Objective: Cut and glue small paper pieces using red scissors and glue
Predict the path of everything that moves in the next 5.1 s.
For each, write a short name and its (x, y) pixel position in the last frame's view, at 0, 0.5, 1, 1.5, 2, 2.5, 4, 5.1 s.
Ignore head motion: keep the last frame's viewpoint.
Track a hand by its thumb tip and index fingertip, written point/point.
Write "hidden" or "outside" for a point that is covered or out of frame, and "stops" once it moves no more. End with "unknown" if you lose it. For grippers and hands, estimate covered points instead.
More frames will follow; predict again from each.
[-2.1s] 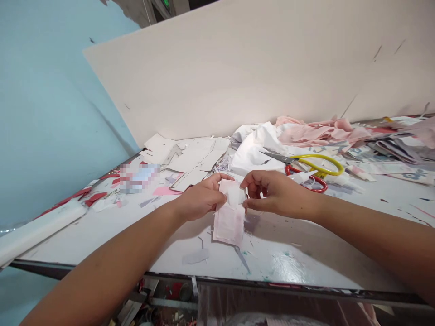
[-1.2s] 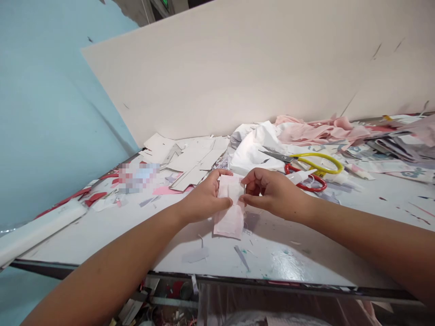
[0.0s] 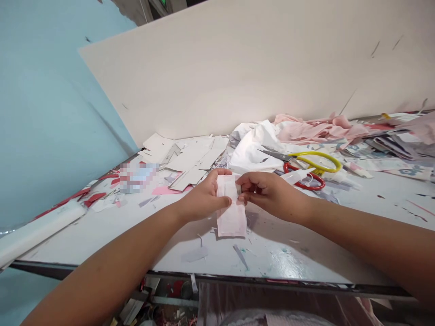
pale pink paper piece with thin strip: (231, 208) (232, 211) (231, 196) (233, 182) (233, 190) (234, 191) stops
left hand: (231, 200)/(231, 174) (231, 202)/(231, 177) (233, 190)/(226, 169) (230, 180)/(230, 170) (220, 186)/(228, 183) (218, 187)/(233, 182) (227, 190)/(229, 187) (227, 188)/(233, 186)
right hand: (242, 196)/(238, 193) (242, 196)/(237, 193) (237, 189)/(236, 180) (241, 180)/(236, 171) (244, 183)/(233, 180) (245, 182)/(235, 182) (240, 187)/(234, 186) (242, 185)/(238, 188)

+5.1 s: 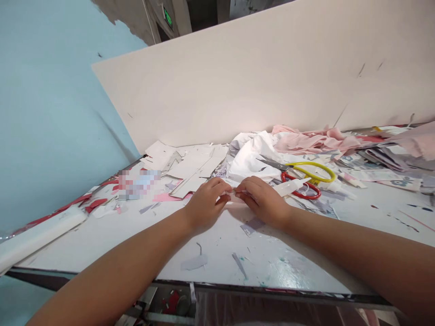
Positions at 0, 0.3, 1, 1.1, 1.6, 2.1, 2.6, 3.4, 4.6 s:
left hand: (226, 196)/(232, 194) (229, 199)/(234, 192) (233, 201)/(230, 189) (232, 199)/(230, 190) (230, 198)/(229, 195) (229, 196)/(230, 190) (228, 196)/(231, 189) (231, 199)/(234, 190) (172, 165)/(162, 150)
right hand: (240, 193)/(237, 196) (242, 191)/(239, 193) (237, 197)/(233, 188) (238, 197)/(234, 190) (239, 198)/(232, 193) (239, 197)/(233, 191) (239, 192)/(236, 184) (238, 191)/(236, 186) (239, 198)/(236, 194)

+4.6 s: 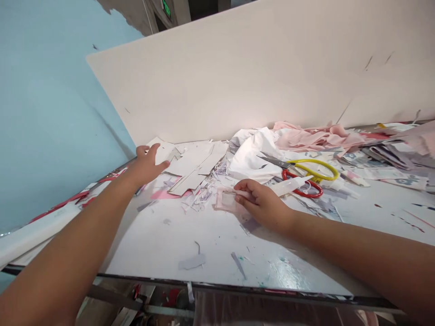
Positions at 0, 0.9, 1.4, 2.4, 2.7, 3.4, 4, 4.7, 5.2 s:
pale pink paper piece with thin strip: (230, 200) (235, 205) (234, 209) (232, 207) (232, 202) (233, 205) (231, 200) stops
glue bottle with yellow label: (288, 186) (288, 186) (288, 186) (288, 186) (288, 186) (288, 186) (288, 186) (288, 186) (277, 171)
left hand: (170, 163)/(160, 147) (228, 200)/(234, 193) (230, 201)/(238, 199) (226, 198)/(229, 196) (226, 194)/(225, 180) (228, 193)/(226, 181) (226, 190)/(222, 177) (232, 196)/(226, 179) (225, 190)/(220, 180)
right hand: (239, 198)/(236, 193) (241, 196)/(238, 192) (240, 197)/(238, 195) (241, 198)/(234, 192) (238, 198)/(238, 204) (235, 199)/(236, 204) (235, 194)/(235, 202) (233, 202)/(238, 206) (282, 194)/(261, 179)

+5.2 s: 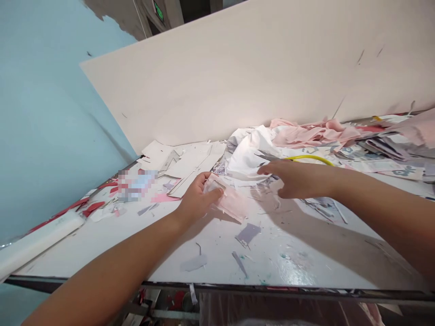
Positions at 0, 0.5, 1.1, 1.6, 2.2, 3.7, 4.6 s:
pale pink paper piece with thin strip: (229, 198) (229, 197) (233, 203) (233, 205) (235, 207) (237, 208) (238, 208)
glue bottle with yellow label: (274, 171) (260, 153) (250, 163) (249, 166) (249, 165) (252, 164) (252, 163)
right hand: (280, 190)/(259, 176) (258, 158)/(257, 145) (251, 163)/(249, 155) (250, 163)/(248, 157) (250, 164)/(249, 158) (251, 162)/(252, 156) (252, 161)/(252, 155)

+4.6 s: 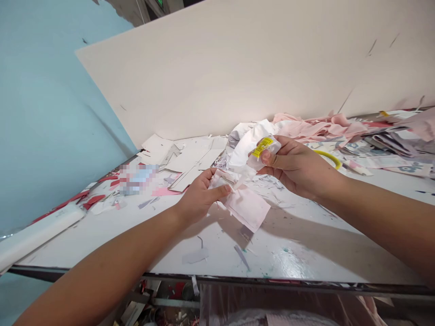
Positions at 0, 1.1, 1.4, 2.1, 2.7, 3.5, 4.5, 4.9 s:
pale pink paper piece with thin strip: (243, 202) (241, 200) (240, 198) (236, 194) (236, 199) (228, 183) (230, 180) (234, 195)
glue bottle with yellow label: (261, 154) (264, 154) (279, 134) (264, 154) (255, 159) hidden (256, 175) (256, 175)
left hand: (232, 186)/(227, 176) (233, 186)/(227, 176) (232, 185)/(225, 178) (230, 187)/(221, 175) (230, 189)/(222, 178) (220, 179)/(216, 175) (212, 173)/(212, 168) (229, 187)/(232, 182)
right hand: (259, 153)/(259, 147) (260, 160)/(258, 145) (280, 130)/(277, 126) (264, 150)/(269, 147) (259, 155)/(263, 153) unknown

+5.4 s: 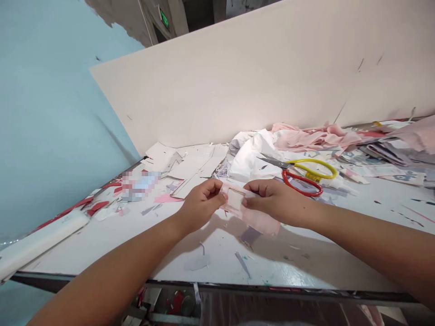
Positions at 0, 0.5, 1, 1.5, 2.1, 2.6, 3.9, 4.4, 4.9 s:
pale pink paper piece with thin strip: (243, 208) (240, 214) (233, 192) (232, 193) (237, 215) (234, 210) stops
scissors with red and yellow handles: (299, 171) (299, 171) (299, 171) (299, 171) (299, 171) (294, 169) (320, 138) (306, 159) (292, 182)
left hand: (227, 194)/(229, 194) (234, 205)/(234, 204) (219, 185)/(217, 185) (218, 187)/(216, 186) (223, 204)/(221, 199) (185, 183)/(184, 179) (194, 180)/(187, 176) (194, 175)/(188, 173) unknown
right hand: (242, 202)/(245, 207) (241, 208)/(244, 213) (243, 190)/(244, 193) (243, 196)/(250, 195) (250, 187)/(253, 189) (295, 177)/(294, 170) (305, 132)/(316, 145) unknown

